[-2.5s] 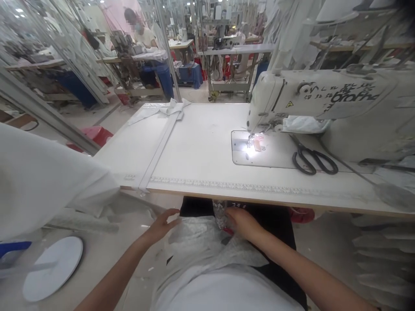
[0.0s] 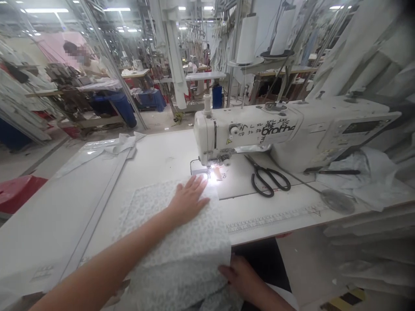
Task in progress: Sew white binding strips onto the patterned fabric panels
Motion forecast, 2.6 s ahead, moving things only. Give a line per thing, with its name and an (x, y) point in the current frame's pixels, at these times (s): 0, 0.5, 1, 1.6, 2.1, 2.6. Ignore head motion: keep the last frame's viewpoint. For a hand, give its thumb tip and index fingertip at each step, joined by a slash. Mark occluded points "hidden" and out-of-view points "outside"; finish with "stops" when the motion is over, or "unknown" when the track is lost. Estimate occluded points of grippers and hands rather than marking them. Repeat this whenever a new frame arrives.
leopard-print fabric panel: (178, 242) (169, 248) stops
white binding strip: hidden (251, 267) (220, 280) outside (217, 281) (210, 305)
left hand: (209, 198)/(208, 181) outside/(248, 307) (210, 244)/(218, 254) outside/(237, 287) (203, 232)/(208, 226) (203, 212)/(205, 216)
right hand: (224, 270)/(217, 269) (254, 268)/(256, 280) outside (216, 252)/(233, 274) (207, 250)/(208, 245) outside

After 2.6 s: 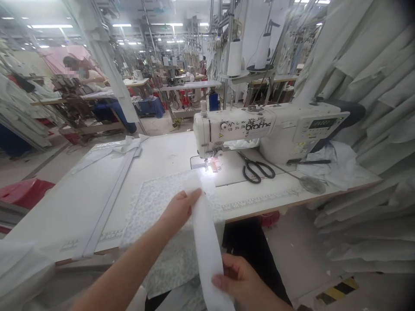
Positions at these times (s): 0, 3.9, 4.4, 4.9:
leopard-print fabric panel: (169, 233) (171, 224) (163, 226) (163, 229)
white binding strip: (207, 251) (211, 209) (213, 212) (215, 216)
left hand: (202, 189)/(203, 195) (207, 186)/(209, 176) (202, 189)/(202, 178) (198, 189)/(198, 179)

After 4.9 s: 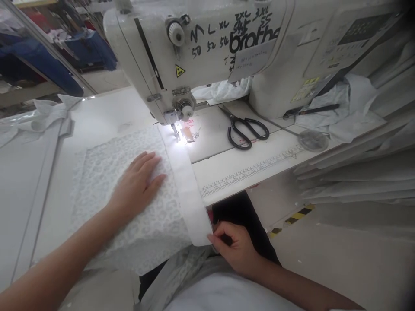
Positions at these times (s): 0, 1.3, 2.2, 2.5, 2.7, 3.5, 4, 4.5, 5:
leopard-print fabric panel: (133, 226) (121, 200) (112, 185) (125, 187) (127, 186) (127, 185) (128, 185) (128, 187) (118, 187)
white binding strip: (193, 207) (180, 188) (183, 178) (184, 176) (186, 183) (187, 186) (187, 186) (187, 184) (184, 183)
left hand: (163, 175)/(162, 159) (174, 170)/(174, 156) (176, 186)/(179, 157) (190, 230)/(203, 216) (190, 240)/(201, 231) (196, 246)/(209, 243) (199, 249)/(210, 247) (206, 249)/(212, 247) (180, 206)/(187, 192)
right hand: (211, 236)/(218, 247) (193, 196)/(191, 208) (211, 198)/(195, 195) (210, 225)/(202, 217) (203, 237)/(203, 239) (208, 248)/(211, 251) (210, 248)/(211, 254) (220, 247)/(213, 247) (211, 246)/(205, 252)

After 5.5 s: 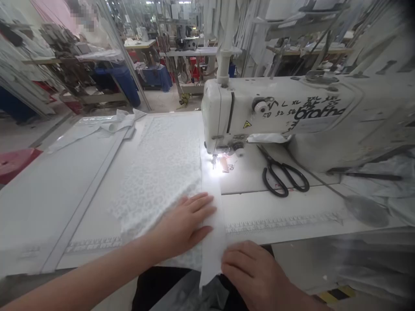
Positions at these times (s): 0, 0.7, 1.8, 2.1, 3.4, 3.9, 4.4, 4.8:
leopard-print fabric panel: (163, 186) (168, 168) (170, 157) (169, 156) (168, 152) (154, 154) (117, 172) (101, 170)
white binding strip: (211, 190) (211, 171) (204, 152) (203, 150) (199, 138) (190, 146) (100, 209) (88, 203)
left hand: (210, 227)/(218, 211) (209, 195)/(215, 184) (207, 183)/(217, 180) (206, 176)/(217, 174) (203, 152)/(208, 157) (188, 156)/(188, 159) (104, 176)/(111, 171) (191, 175)/(191, 162)
right hand: (230, 268)/(221, 275) (224, 202)/(218, 211) (221, 180)/(215, 183) (220, 177)/(214, 177) (223, 177)/(218, 174) (216, 188)/(208, 185) (142, 219)/(156, 180) (212, 231)/(205, 209)

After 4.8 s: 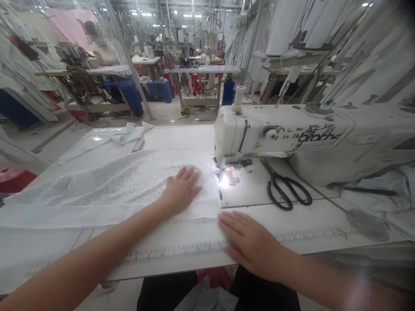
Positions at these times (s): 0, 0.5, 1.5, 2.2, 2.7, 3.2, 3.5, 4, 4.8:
leopard-print fabric panel: (120, 183) (138, 168) (152, 165) (154, 165) (152, 164) (152, 165) (152, 165) (150, 166) (132, 165)
white binding strip: (107, 215) (131, 198) (151, 190) (153, 190) (151, 189) (148, 189) (147, 189) (144, 189) (120, 191)
left hand: (200, 187)/(199, 174) (214, 176)/(211, 172) (217, 186)/(223, 185) (216, 184)/(222, 181) (218, 186)/(224, 184) (217, 186)/(224, 184) (216, 186)/(224, 185) (215, 183)/(223, 183) (217, 169)/(223, 167)
right hand: (225, 244)/(216, 221) (228, 206)/(222, 190) (231, 201)/(225, 187) (230, 201)/(224, 184) (231, 201)/(224, 184) (230, 203)/(224, 184) (231, 204)/(225, 185) (233, 206)/(226, 186) (283, 195)/(288, 189)

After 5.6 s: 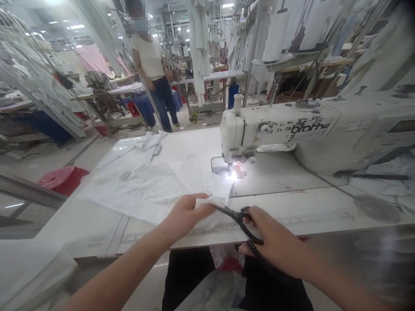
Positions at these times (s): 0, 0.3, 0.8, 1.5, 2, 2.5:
leopard-print fabric panel: (159, 186) (164, 199) (172, 202) (171, 197) (170, 200) (189, 235)
white binding strip: (141, 208) (143, 225) (149, 227) (146, 222) (147, 227) (163, 277)
black scissors: (241, 220) (255, 251) (274, 249) (296, 187) (313, 185) (313, 185)
left hand: (217, 203)/(218, 210) (236, 231)/(232, 231) (240, 235)/(236, 235) (222, 228)/(226, 215) (225, 227)/(228, 209) (277, 309)/(272, 295)
right hand: (244, 242)/(249, 228) (254, 265)/(269, 273) (271, 264)/(288, 254) (294, 196)/(297, 189) (238, 234)/(239, 241) (266, 303)/(264, 270)

